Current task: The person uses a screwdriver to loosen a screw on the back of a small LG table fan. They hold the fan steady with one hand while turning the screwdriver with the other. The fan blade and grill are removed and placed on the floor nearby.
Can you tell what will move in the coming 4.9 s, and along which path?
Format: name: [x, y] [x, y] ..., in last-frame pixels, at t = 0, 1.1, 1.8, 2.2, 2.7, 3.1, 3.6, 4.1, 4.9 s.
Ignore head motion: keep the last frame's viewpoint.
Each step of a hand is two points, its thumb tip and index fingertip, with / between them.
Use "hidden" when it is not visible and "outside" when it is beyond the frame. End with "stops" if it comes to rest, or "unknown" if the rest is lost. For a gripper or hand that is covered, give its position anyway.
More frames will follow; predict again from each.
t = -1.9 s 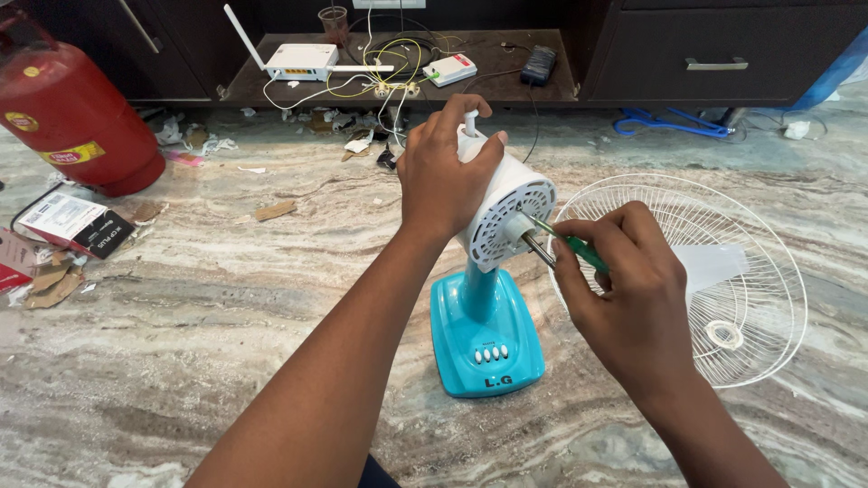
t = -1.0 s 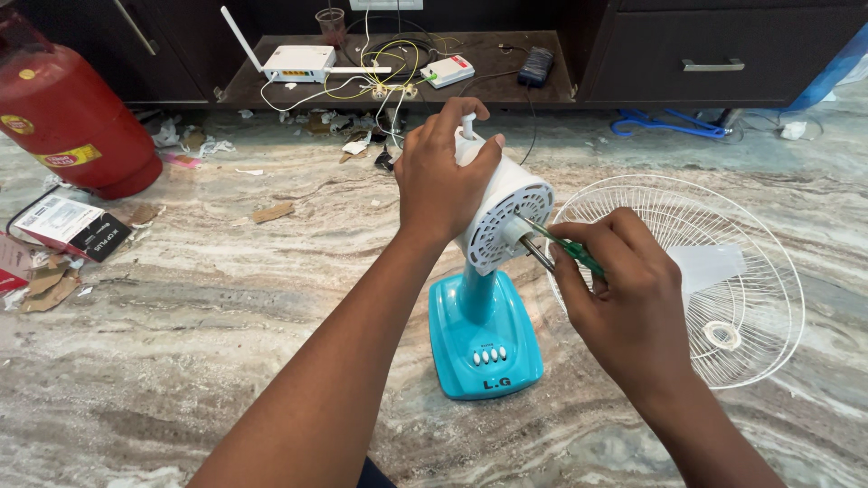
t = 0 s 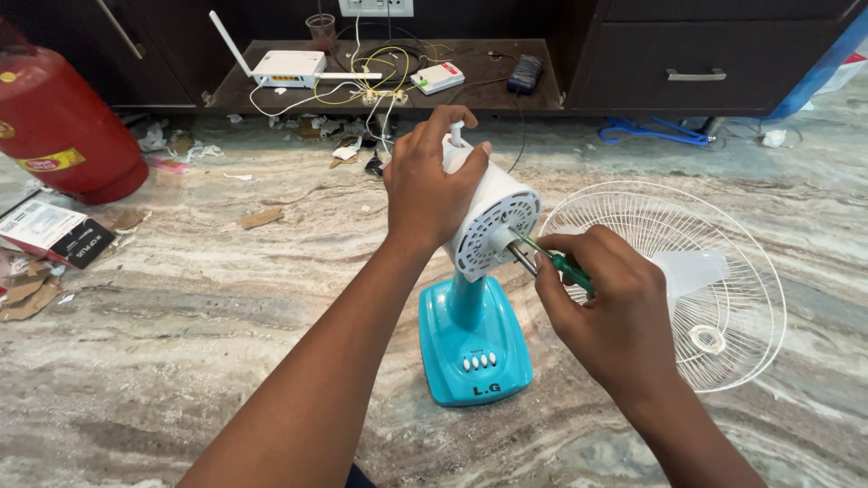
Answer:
green-handled screwdriver: [555, 259] [556, 257] [579, 218] [534, 227] [549, 227] [589, 263] [562, 247] [559, 249] [547, 247]
right hand: [540, 263]/[544, 245] [543, 257]/[546, 239] [549, 233]/[559, 216] [504, 228]/[515, 204] [517, 231]/[544, 221] [572, 260]/[567, 248] [551, 253]/[549, 233] [547, 253]/[546, 235] [539, 249]/[546, 236]

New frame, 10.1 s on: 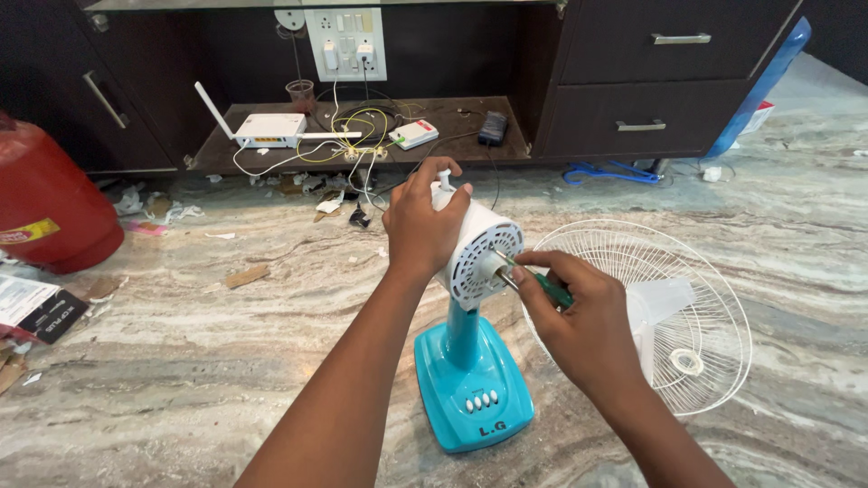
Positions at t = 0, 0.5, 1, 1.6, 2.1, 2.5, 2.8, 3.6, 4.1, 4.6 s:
green-handled screwdriver: [534, 278] [537, 275] [537, 280] [532, 278] [534, 277] [533, 279] [536, 280] [533, 251] [519, 244] [518, 243]
right hand: [520, 278]/[521, 262] [524, 283]/[521, 262] [521, 279]/[524, 267] [516, 281]/[521, 263] [520, 283]/[523, 261] [524, 285]/[522, 263] [525, 274]/[524, 260] [502, 263]/[512, 250] stops

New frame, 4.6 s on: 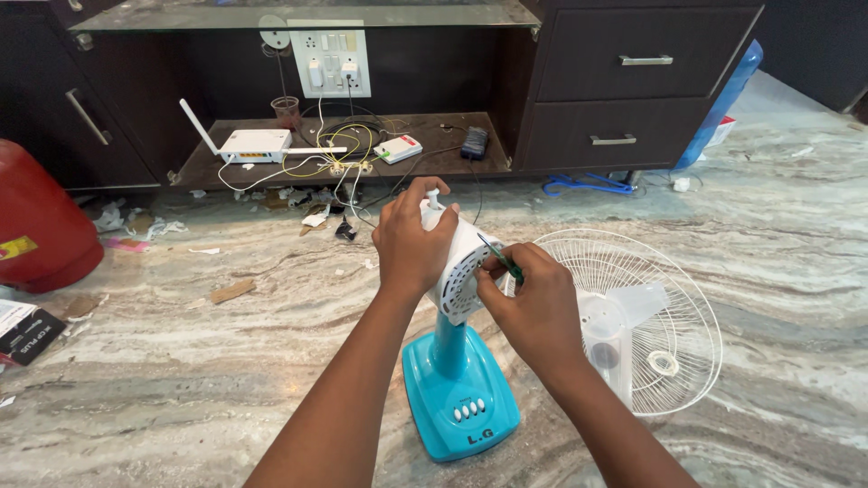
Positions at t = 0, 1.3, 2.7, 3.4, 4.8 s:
green-handled screwdriver: [502, 258] [533, 305] [522, 302] [519, 305] [526, 307]
left hand: [456, 211]/[443, 189] [468, 198]/[453, 187] stops
right hand: [481, 276]/[493, 270] [531, 307]/[520, 291] [523, 316]/[516, 288] stops

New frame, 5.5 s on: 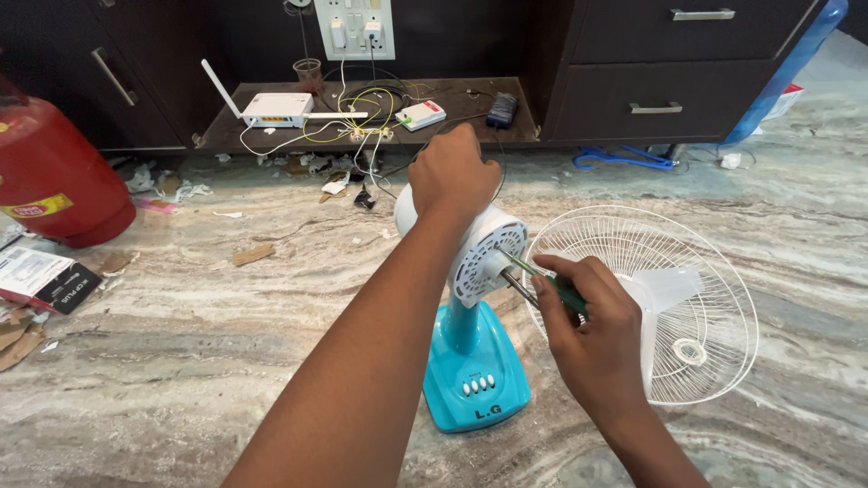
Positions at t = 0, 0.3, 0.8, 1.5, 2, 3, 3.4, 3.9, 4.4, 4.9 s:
green-handled screwdriver: [547, 279] [543, 281] [545, 279] [542, 283] [557, 274] [528, 237] [523, 237] [542, 260] [548, 286] [547, 284]
right hand: [537, 282]/[537, 260] [536, 289]/[533, 263] [534, 277]/[534, 267] [527, 287]/[530, 269] [544, 272]/[543, 257] [500, 257]/[509, 252] [499, 259]/[510, 256] [530, 264]/[537, 261] [535, 288]/[537, 279] [536, 286]/[538, 282]

